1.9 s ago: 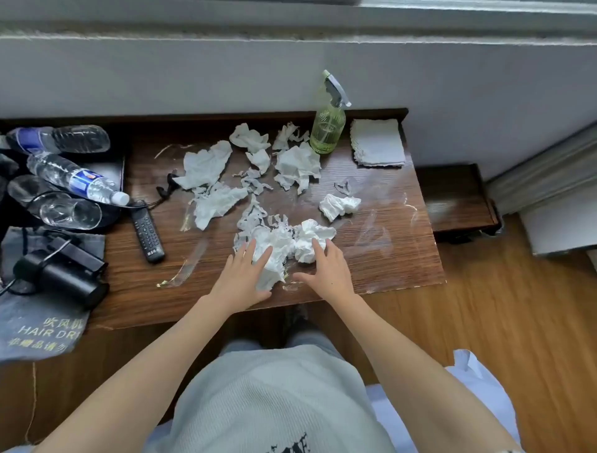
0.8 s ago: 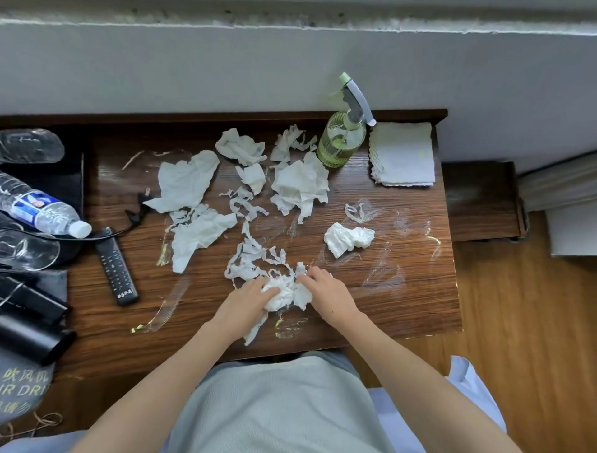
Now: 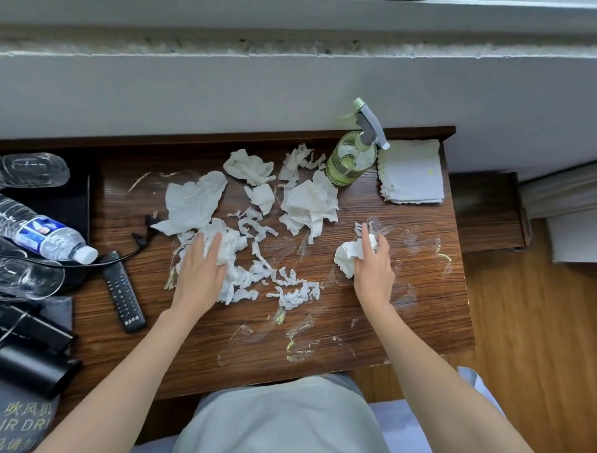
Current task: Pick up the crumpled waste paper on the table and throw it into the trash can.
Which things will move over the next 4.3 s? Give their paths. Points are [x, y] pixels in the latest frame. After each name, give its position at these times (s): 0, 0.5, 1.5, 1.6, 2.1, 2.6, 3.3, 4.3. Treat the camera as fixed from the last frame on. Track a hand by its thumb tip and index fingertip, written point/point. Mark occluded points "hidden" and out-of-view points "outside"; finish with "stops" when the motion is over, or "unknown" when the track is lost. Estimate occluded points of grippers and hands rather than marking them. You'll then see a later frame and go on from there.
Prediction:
bunch of crumpled white tissues: [222, 250] [219, 258] [206, 202] [209, 200] [258, 225] [274, 273] [268, 189] [273, 174]
left hand: [222, 261]/[215, 231] [227, 281]/[216, 242] [223, 230]/[205, 192] [218, 230]/[206, 194] [235, 254]/[234, 221] [251, 301]/[257, 262] [257, 212]/[242, 177] [263, 188]/[265, 173]
right hand: [359, 263]/[362, 227] [347, 271]/[355, 245] [280, 224]/[297, 191] [290, 217]/[299, 191] [301, 251]/[300, 218] [292, 302]/[295, 270] [295, 208]/[302, 176] [279, 178]/[283, 168]

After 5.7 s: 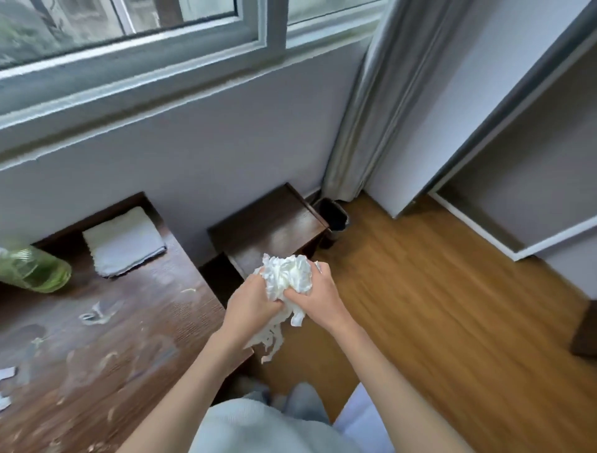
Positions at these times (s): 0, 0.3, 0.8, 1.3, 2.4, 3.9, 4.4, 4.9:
bunch of crumpled white tissues: [285, 280] [332, 246] [362, 189] [351, 178] [329, 225] stops
left hand: [279, 302]/[271, 297] [332, 251]/[322, 250] [369, 176]/[363, 178] [366, 162]/[365, 161] [337, 218]/[329, 213] [363, 235]/[345, 228] [301, 289]/[286, 276] [195, 376]/[180, 357]
right hand: [284, 289]/[295, 267] [340, 244]/[346, 231] [373, 170]/[376, 163] [365, 156]/[362, 150] [336, 210]/[335, 210] [367, 222]/[354, 215] [309, 276]/[298, 262] [200, 353]/[195, 332]

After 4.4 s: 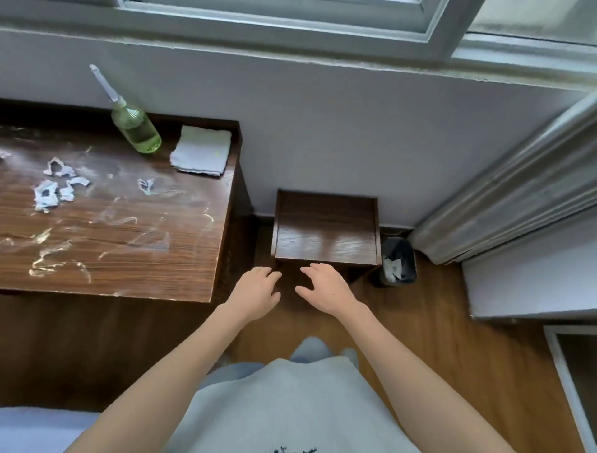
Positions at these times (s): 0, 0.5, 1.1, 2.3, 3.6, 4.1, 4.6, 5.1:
torn white paper strips: [56, 185] [56, 185] [53, 179] [62, 204] [58, 226] [57, 218] [79, 207] [202, 252]
small white paper scrap: [145, 186] [145, 186] [144, 183] [84, 190] [97, 206] [88, 206] [118, 209] [236, 260]
left hand: [281, 287]/[281, 267] [151, 275]/[158, 255] [66, 198]/[68, 171] [37, 194]/[50, 189] [27, 206]/[42, 208] [23, 202]/[44, 199] [48, 186]/[67, 191] [186, 235]/[195, 243]
right hand: [296, 283]/[302, 265] [165, 263]/[179, 247] [130, 181]/[146, 171] [74, 191]/[77, 184] [90, 201]/[87, 198] [77, 203]/[75, 199] [104, 211]/[102, 202] [230, 265]/[226, 256]

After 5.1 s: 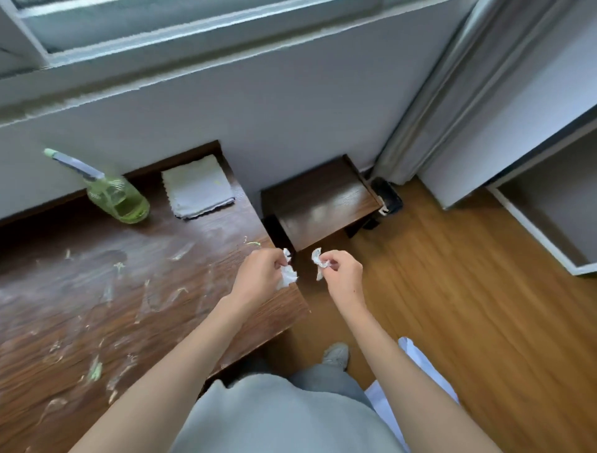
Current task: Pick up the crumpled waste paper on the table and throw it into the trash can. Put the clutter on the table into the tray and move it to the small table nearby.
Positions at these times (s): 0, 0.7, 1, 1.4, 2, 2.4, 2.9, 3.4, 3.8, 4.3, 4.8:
torn white paper strips: [287, 273] [423, 189] [428, 158] [400, 179] hidden hidden hidden hidden hidden hidden hidden
small white paper scrap: [319, 262] [437, 186] [446, 155] [408, 179] hidden hidden hidden hidden hidden hidden hidden
left hand: [272, 266]/[286, 267] [413, 185]/[420, 185] [419, 155]/[425, 155] [393, 179]/[396, 178] [389, 194]/[384, 190] [427, 171]/[418, 169] [442, 207]/[425, 201] [394, 256]/[373, 246] [256, 344]/[236, 325] [88, 434]/[72, 417] outside
right hand: [325, 267]/[318, 261] [443, 193]/[437, 187] [452, 159]/[445, 156] [412, 183]/[407, 181] [394, 195]/[393, 195] [438, 171]/[434, 173] [446, 193]/[437, 190] [391, 252]/[380, 242] [258, 332]/[255, 309] [99, 406]/[108, 383] outside

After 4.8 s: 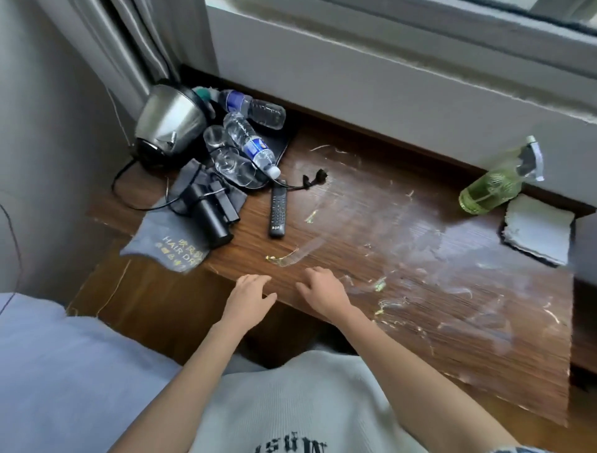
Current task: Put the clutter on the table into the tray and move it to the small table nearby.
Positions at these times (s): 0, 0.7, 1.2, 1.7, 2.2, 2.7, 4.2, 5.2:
black hair dryer: [210, 210] [210, 210] [210, 200] [210, 204] [205, 214] [203, 139] [234, 111] [234, 111]
gray hair dryer bag: [173, 234] [173, 234] [177, 228] [178, 240] [182, 243] [183, 172] [213, 141] [213, 138]
left hand: [275, 289]/[269, 273] [183, 208]/[189, 197] [171, 188]/[175, 175] [182, 199]/[176, 188] [203, 195]/[191, 186] [202, 130]/[198, 112] [208, 100]/[210, 80] [195, 97]/[198, 78]
right hand: [298, 283]/[304, 280] [215, 215]/[226, 217] [189, 210]/[227, 192] [182, 210]/[229, 194] [182, 209]/[229, 195] [170, 132]/[233, 114] [298, 131]/[314, 127] [228, 59]/[219, 60]

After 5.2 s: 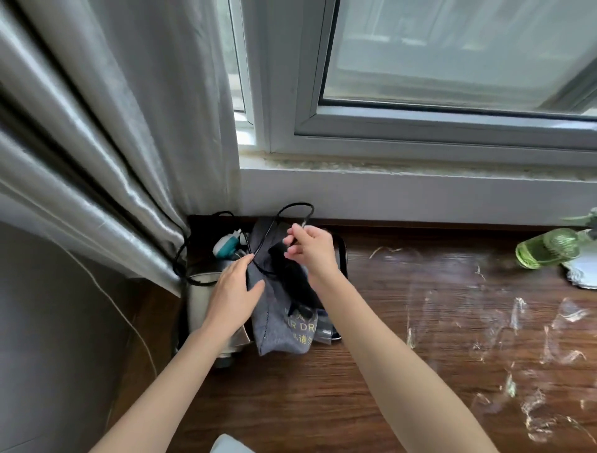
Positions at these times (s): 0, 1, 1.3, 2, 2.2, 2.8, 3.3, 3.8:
black hair dryer: [294, 276] [294, 276] [294, 276] [294, 276] [294, 276] [294, 276] [294, 276] [306, 265]
gray hair dryer bag: [278, 308] [278, 308] [278, 308] [278, 308] [278, 308] [278, 308] [278, 308] [289, 296]
black remote control: hidden [373, 324] [371, 277] [338, 247] stops
steel electric kettle: [213, 308] [213, 308] [213, 308] [213, 308] [213, 308] [213, 308] [223, 311] [238, 302]
left hand: [261, 280]/[250, 251] [228, 279]/[222, 256] [231, 278]/[224, 255] [200, 251]/[198, 242] [203, 251]/[180, 248] [205, 242]/[204, 247] [208, 310]/[201, 274] [224, 293]/[214, 255]
right hand: [293, 228]/[289, 237] [368, 341]/[380, 334] [362, 279]/[367, 283] [336, 262]/[343, 257] [334, 262]/[346, 257] [318, 268]/[344, 259] [319, 271]/[342, 261] [319, 268]/[334, 259]

